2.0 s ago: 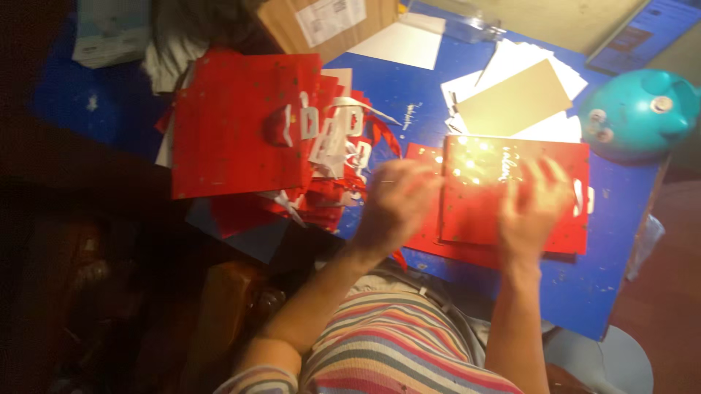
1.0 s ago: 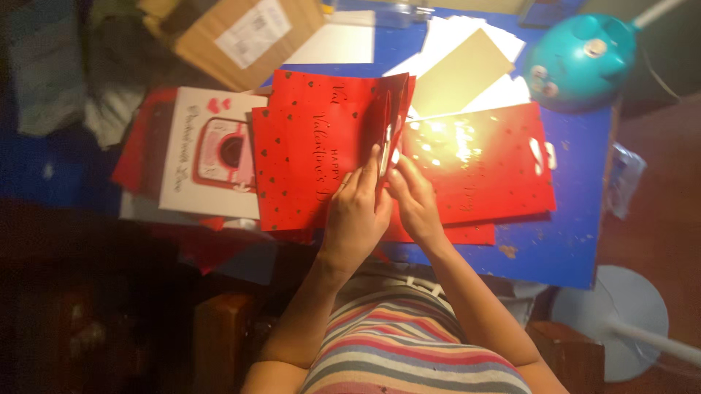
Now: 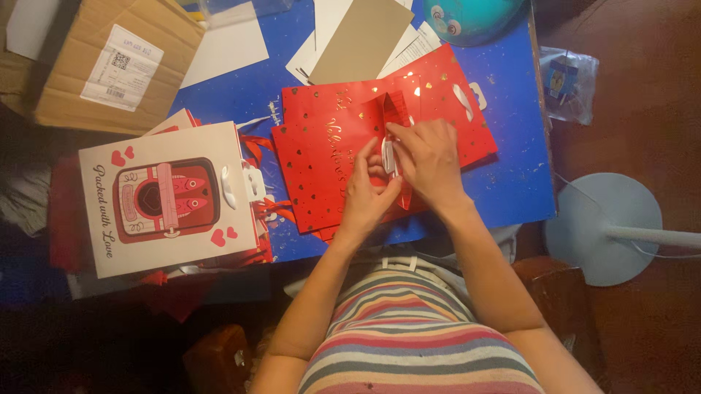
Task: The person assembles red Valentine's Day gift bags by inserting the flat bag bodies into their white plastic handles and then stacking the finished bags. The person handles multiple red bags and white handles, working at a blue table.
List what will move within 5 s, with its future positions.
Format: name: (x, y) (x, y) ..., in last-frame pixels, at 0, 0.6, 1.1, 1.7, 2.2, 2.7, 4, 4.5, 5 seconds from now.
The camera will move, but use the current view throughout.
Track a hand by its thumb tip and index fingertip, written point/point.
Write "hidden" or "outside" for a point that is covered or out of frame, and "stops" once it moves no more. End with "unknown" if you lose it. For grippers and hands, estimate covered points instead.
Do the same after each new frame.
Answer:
red Happy Valentine's Day gift bags: (337, 156) (317, 158) (321, 158) (306, 155) (313, 148) (322, 135) (427, 96) stops
stack of white 'Packed with Love' gift bags: (168, 200) (168, 200) (168, 200) (168, 200) (168, 200) (168, 200) (168, 200) (88, 179) (52, 186)
left hand: (398, 180)/(375, 139) (377, 181)/(372, 149) (394, 190)/(378, 142) (351, 185)/(339, 134) (359, 176)/(340, 135) (374, 161)/(354, 117) (271, 181)/(212, 146) (151, 195)/(127, 173) (120, 207)/(70, 176)
right hand: (396, 145)/(392, 128) (383, 180)/(381, 180) (389, 185)/(389, 161) (382, 188)/(394, 155) (361, 202)/(368, 167) (381, 178)/(401, 139) (279, 178)/(258, 140) (242, 187)/(223, 148) (206, 210)/(184, 178)

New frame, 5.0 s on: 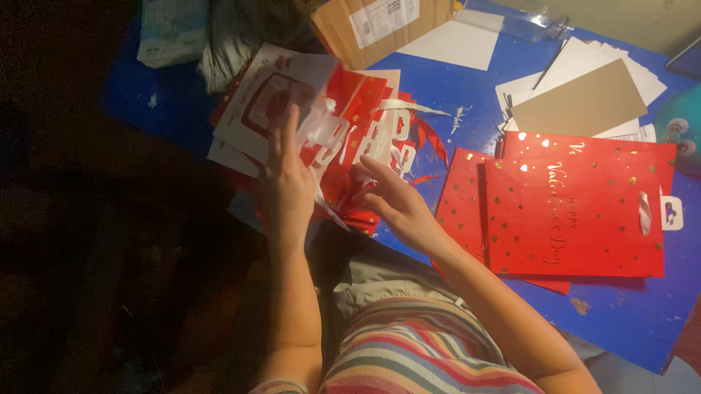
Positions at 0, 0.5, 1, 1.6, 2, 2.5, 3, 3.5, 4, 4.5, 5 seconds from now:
stack of white 'Packed with Love' gift bags: (279, 107) (279, 104) (286, 115) (441, 154) (521, 199) (542, 178) (523, 209) (504, 204) (677, 289) (629, 235) (671, 252)
left hand: (300, 149)/(292, 106) (321, 174)/(314, 122) (309, 167)/(303, 109) (498, 268)/(477, 181) (541, 305)/(550, 247) (572, 218)/(660, 169) (550, 232)/(629, 210) (531, 229)/(581, 222) (581, 253)/(599, 233) (565, 252)/(565, 170) (580, 254)/(602, 248)
right hand: (364, 196)/(360, 158) (358, 207)/(359, 166) (359, 185)/(367, 145) (500, 212)/(476, 203) (615, 257)/(560, 231) (553, 250)/(555, 226) (524, 267)/(632, 238) (536, 268)/(625, 225) (632, 289)/outside (631, 270)/outside (655, 291)/outside

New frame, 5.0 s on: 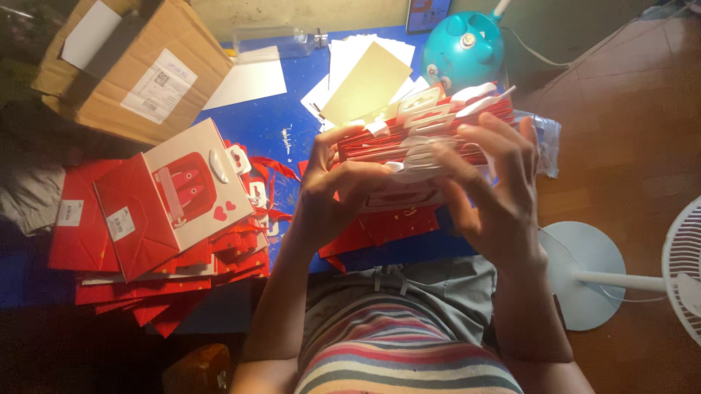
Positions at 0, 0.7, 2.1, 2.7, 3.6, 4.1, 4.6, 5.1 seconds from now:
stack of white 'Packed with Love' gift bags: (414, 148) (419, 156) (425, 158) (427, 159) (427, 165) (427, 167) (419, 163) (426, 163)
left hand: (382, 181)/(384, 169) (366, 197)/(383, 170) (389, 210)/(382, 192) (401, 227)/(396, 181) (379, 211)/(393, 181) (381, 214)/(393, 178) (378, 211)/(394, 172) (381, 221)/(402, 184)
right hand: (439, 179)/(440, 153) (424, 230)/(424, 230) (428, 228)/(430, 185) (422, 242)/(430, 229) (435, 285)/(424, 252) (443, 234)/(428, 213) (449, 214)/(448, 202) (438, 215)/(447, 207)

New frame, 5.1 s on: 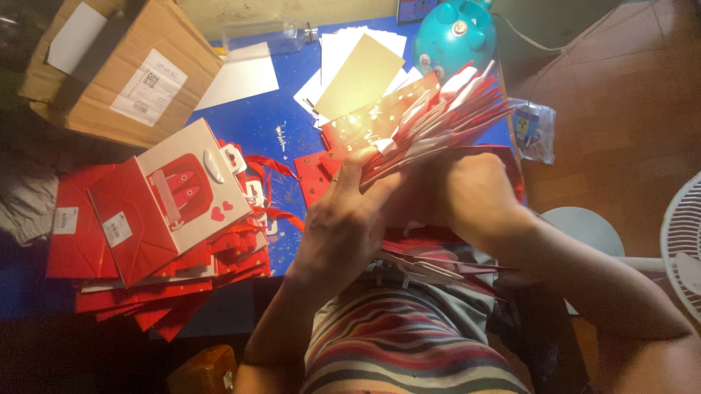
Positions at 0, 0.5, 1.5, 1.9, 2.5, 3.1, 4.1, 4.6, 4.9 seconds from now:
stack of white 'Packed with Love' gift bags: (422, 151) (419, 154) (420, 158) (386, 110) (394, 118) (425, 149) (423, 159) stops
left hand: (378, 211)/(398, 172) (377, 203)/(388, 168) (377, 187)/(373, 155) (298, 138)/(285, 132) (284, 170)/(264, 173) (364, 181)/(370, 168) (374, 201)/(379, 159) (379, 205)/(372, 165) (356, 180)/(375, 162)
right hand: (435, 203)/(444, 195) (445, 249)/(440, 223) (443, 225)/(445, 225) (548, 176)/(572, 171) (469, 124)/(473, 108) (421, 187)/(420, 169) (424, 236)/(419, 218) (423, 220)/(427, 159) (437, 216)/(431, 200)

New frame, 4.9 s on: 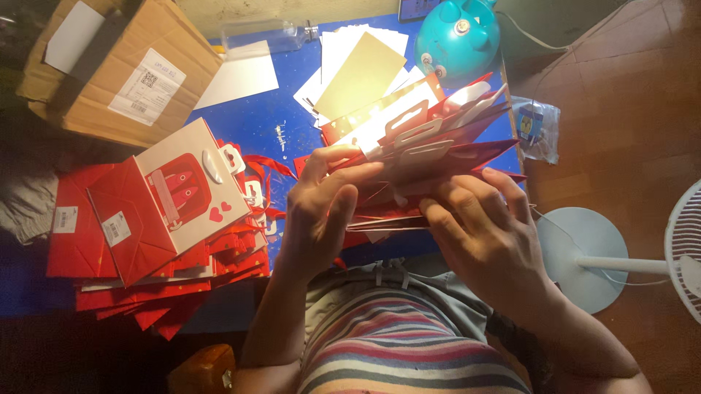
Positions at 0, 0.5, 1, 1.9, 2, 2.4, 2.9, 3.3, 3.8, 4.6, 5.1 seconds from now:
stack of white 'Packed with Love' gift bags: (422, 164) (418, 175) (419, 176) (432, 175) (430, 182) (418, 193) (423, 196) (425, 199) (429, 189) (426, 200) (422, 206)
left hand: (353, 186)/(373, 167) (363, 180)/(362, 173) (371, 184)/(373, 165) (392, 187)/(395, 155) (387, 204)/(400, 156) (364, 160)/(374, 104) (393, 171)/(397, 114) (387, 191)/(401, 125) (383, 185)/(405, 150) (400, 188)/(417, 150) (381, 143)/(384, 122)
right hand: (436, 221)/(430, 206) (429, 224)/(441, 167) (437, 212)/(436, 195) (442, 216)/(433, 191) (441, 214)/(428, 189) (432, 277)/(423, 257) (413, 285)/(384, 215) (457, 300)/(469, 275) (441, 249)/(433, 220) (427, 242)/(437, 231) (418, 272)/(425, 255)

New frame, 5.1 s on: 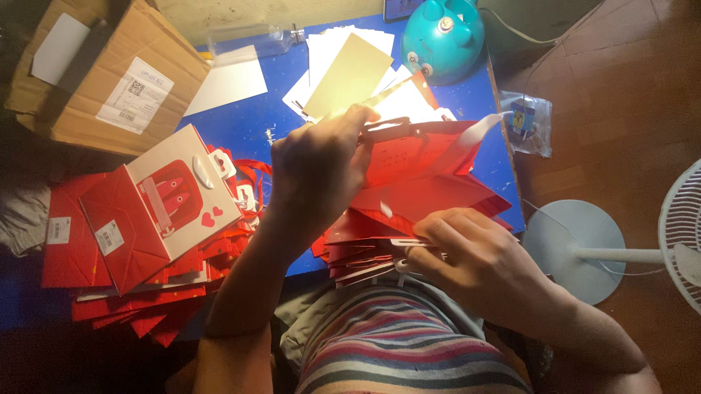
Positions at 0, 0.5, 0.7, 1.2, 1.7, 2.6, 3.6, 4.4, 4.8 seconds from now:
stack of white 'Packed with Love' gift bags: (407, 202) (414, 209) (410, 202) (413, 190) (417, 191) (402, 176) (386, 163) (385, 149) (385, 149)
white gift bag with folded red bottom: (161, 208) (161, 208) (161, 208) (161, 208) (161, 208) (161, 208) (161, 208) (161, 208) (124, 203)
left hand: (365, 142)/(367, 120) (409, 203)/(400, 209) (386, 171)/(350, 165) (356, 140)/(357, 92) (371, 138)/(379, 95) (383, 180)/(357, 148) (439, 233)/(431, 173) (278, 202)/(223, 155) (188, 214)/(168, 188)
right hand: (406, 269)/(412, 251) (425, 258)/(422, 241) (433, 254)/(426, 244) (413, 271)/(415, 252) (418, 264)/(421, 247) (420, 191)/(469, 100) (440, 148)/(448, 136) (289, 198)/(278, 162) (249, 206)/(239, 177)

